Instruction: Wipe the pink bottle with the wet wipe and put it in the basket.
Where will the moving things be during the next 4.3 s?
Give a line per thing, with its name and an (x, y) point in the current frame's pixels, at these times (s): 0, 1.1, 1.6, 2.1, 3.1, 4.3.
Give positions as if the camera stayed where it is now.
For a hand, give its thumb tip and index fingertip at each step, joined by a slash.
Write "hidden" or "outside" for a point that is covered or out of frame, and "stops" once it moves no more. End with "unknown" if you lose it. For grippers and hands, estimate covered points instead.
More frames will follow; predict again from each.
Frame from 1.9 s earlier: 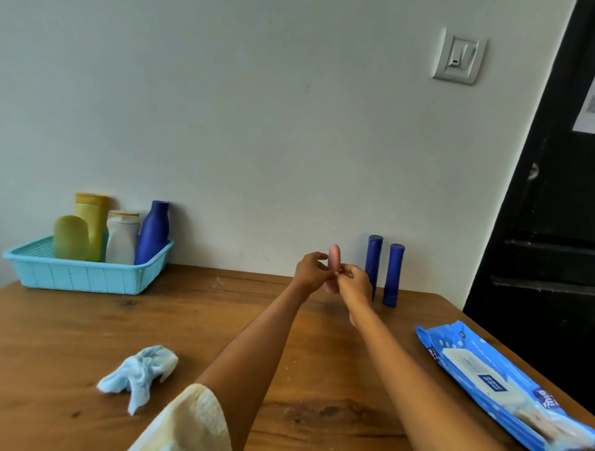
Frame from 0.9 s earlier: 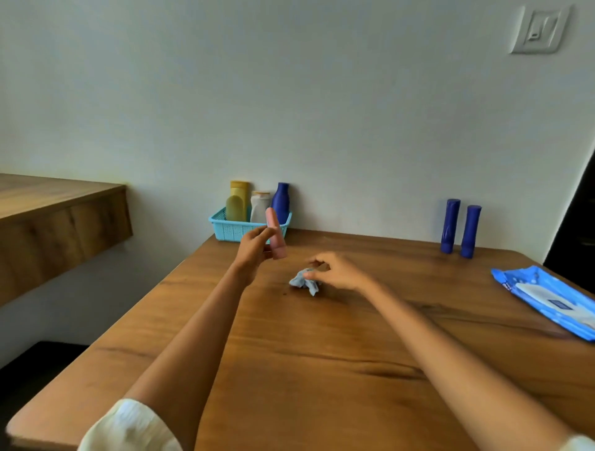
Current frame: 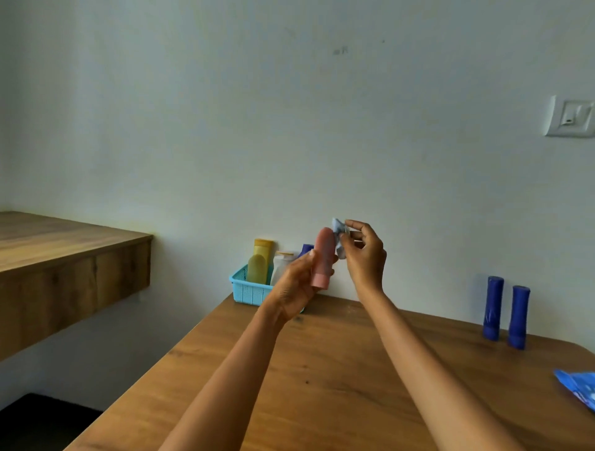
pink bottle: (324, 258) (328, 258) (323, 259) (321, 258) (322, 256) (329, 271)
crumpled wet wipe: (339, 235) (329, 229) (328, 242) (319, 261) (343, 241) (336, 250)
right hand: (341, 229)/(346, 223) (339, 227)/(328, 223) (338, 238)/(330, 235) (328, 265)/(320, 260) (350, 241)/(344, 228) (343, 260)/(336, 248)

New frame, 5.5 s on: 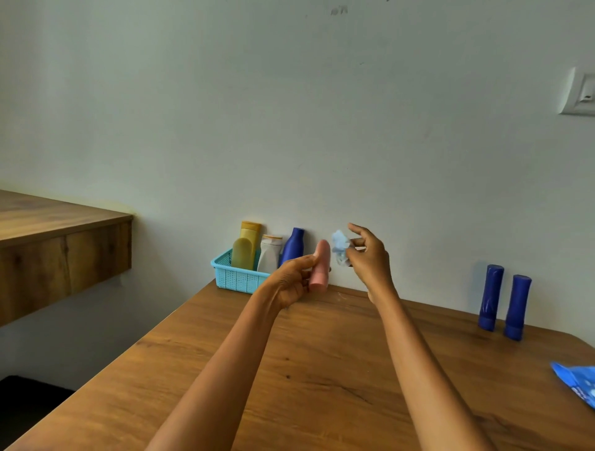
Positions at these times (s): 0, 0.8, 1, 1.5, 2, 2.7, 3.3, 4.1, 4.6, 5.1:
pink bottle: (320, 266) (316, 264) (313, 260) (308, 258) (318, 243) (300, 252) (318, 258) (328, 262) (312, 249) (318, 255)
crumpled wet wipe: (341, 246) (335, 243) (323, 249) (322, 257) (340, 265) (342, 237) (328, 261) (334, 231) (321, 225) (324, 232)
left hand: (319, 258)/(322, 262) (315, 252)/(321, 262) (314, 248)/(318, 257) (315, 249)/(311, 255) (303, 237)/(312, 241) (297, 244)/(301, 240) (318, 248)/(321, 249) (326, 247)/(332, 252) (304, 234)/(315, 240) (314, 237)/(320, 249)
right hand: (347, 245)/(347, 228) (337, 244)/(339, 226) (326, 252)/(320, 239) (313, 256)/(315, 249) (332, 249)/(329, 252) (349, 232)/(342, 227) (323, 254)/(324, 253) (338, 227)/(336, 216) (331, 225)/(320, 212) (332, 235)/(320, 229)

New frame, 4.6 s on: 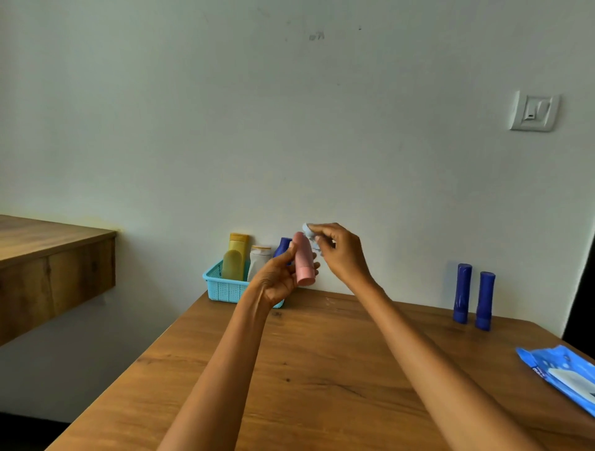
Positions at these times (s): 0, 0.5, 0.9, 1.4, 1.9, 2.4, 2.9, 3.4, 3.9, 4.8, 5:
pink bottle: (303, 259) (309, 264) (305, 265) (311, 268) (316, 265) (305, 253) (296, 252) (296, 245) (299, 250) (312, 253) (307, 248)
crumpled wet wipe: (311, 236) (315, 243) (313, 254) (320, 260) (314, 240) (324, 224) (305, 238) (305, 254) (316, 251) (332, 265) (325, 256)
left hand: (296, 245)/(305, 250) (305, 248)/(311, 258) (306, 254)/(300, 262) (313, 254)/(311, 266) (313, 248)/(321, 260) (295, 242)/(313, 244) (286, 243)/(301, 241) (287, 239)/(303, 239) (289, 241)/(299, 241) (317, 248)/(302, 237) (313, 242)/(301, 245)
right hand: (320, 236)/(310, 224) (323, 245)/(311, 240) (320, 252)/(311, 252) (325, 260)/(311, 253) (322, 251)/(308, 232) (329, 231)/(325, 208) (318, 245)/(307, 237) (317, 254)/(307, 253) (320, 256)/(313, 247) (336, 259)/(330, 254) (313, 260)/(319, 244)

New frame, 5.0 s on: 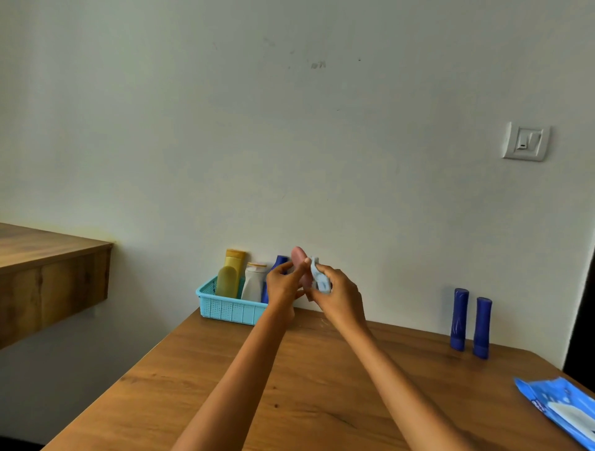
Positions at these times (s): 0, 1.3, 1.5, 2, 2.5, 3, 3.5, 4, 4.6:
pink bottle: (302, 267) (314, 274) (310, 280) (309, 292) (309, 298) (301, 298) (299, 293) (320, 303) (299, 303)
crumpled wet wipe: (320, 276) (337, 296) (333, 305) (314, 270) (313, 279) (316, 283) (330, 291) (324, 276) (318, 356)
left hand: (308, 261)/(296, 264) (296, 259)/(302, 266) (295, 266)/(302, 268) (308, 272)/(304, 276) (307, 279)/(300, 284) (301, 278)/(293, 284) (298, 277)/(298, 278) (316, 281)/(318, 290) (299, 286)/(296, 287)
right hand: (307, 280)/(314, 264) (328, 280)/(324, 274) (325, 287)/(319, 290) (316, 266)/(310, 261) (319, 278)/(310, 273) (323, 291)/(313, 285) (329, 291)/(330, 275) (328, 275)/(326, 266) (314, 352)/(316, 349)

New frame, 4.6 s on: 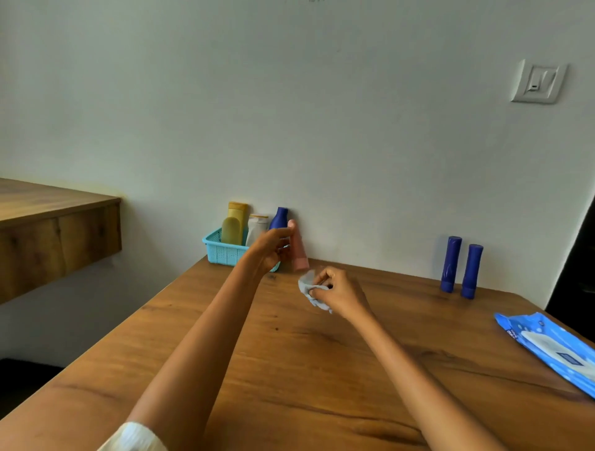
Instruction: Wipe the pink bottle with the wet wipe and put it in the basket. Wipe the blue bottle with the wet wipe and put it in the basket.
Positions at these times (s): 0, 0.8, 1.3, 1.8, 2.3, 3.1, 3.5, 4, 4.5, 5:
pink bottle: (297, 246) (281, 232) (266, 221) (258, 234) stops
crumpled wet wipe: (313, 290) (310, 315) stops
dark blue bottle: (451, 264) (451, 264) (451, 264) (451, 264) (451, 264) (451, 264) (451, 267) (439, 249) (386, 260) (315, 255)
left hand: (296, 231)/(294, 232) (276, 216)/(286, 216) (254, 203)/(258, 211) (253, 216)/(255, 227) (248, 212)/(247, 221) (421, 261)/(413, 248) (437, 252)/(428, 240) (435, 250)/(421, 237) (398, 247)/(378, 238) (328, 242)/(319, 242)
right hand: (309, 287)/(312, 285) (286, 229)/(284, 229) (264, 221)/(272, 218) (260, 238)/(266, 238) (262, 238)/(266, 236) (445, 250)/(449, 243) (443, 234)/(456, 238) (437, 228)/(445, 221) (398, 230)/(402, 229) (343, 225)/(344, 229)

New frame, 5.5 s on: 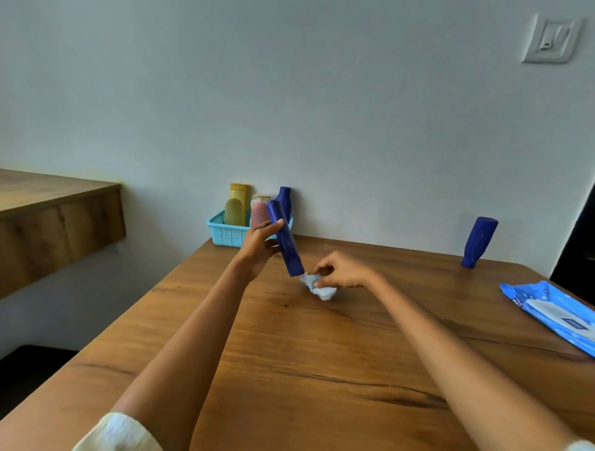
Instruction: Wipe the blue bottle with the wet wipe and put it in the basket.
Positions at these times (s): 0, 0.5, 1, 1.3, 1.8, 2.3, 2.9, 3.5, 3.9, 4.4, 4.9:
crumpled wet wipe: (320, 286) (329, 186) (338, 188) (331, 201) (335, 195) (327, 201) (325, 199) (332, 193) (315, 201) (300, 212) (305, 201)
dark blue bottle: (285, 239) (324, 213) (328, 218) (328, 221) (327, 213) (314, 208) (324, 217) (321, 202) (297, 197) (287, 192) (287, 182)
left hand: (284, 224)/(287, 224) (320, 196)/(331, 199) (327, 196)/(333, 193) (328, 206)/(331, 193) (322, 194)/(328, 188) (307, 192)/(312, 186) (320, 198)/(316, 193) (312, 188)/(315, 181) (287, 185)/(289, 175) (278, 184)/(280, 175) (280, 181)/(277, 170)
right hand: (314, 285)/(307, 276) (327, 180)/(328, 174) (340, 180)/(338, 178) (332, 191)/(334, 191) (334, 191)/(331, 187) (328, 202)/(324, 201) (320, 201)/(325, 187) (331, 190)/(328, 184) (315, 202)/(314, 194) (301, 216)/(298, 207) (299, 208)/(313, 193)

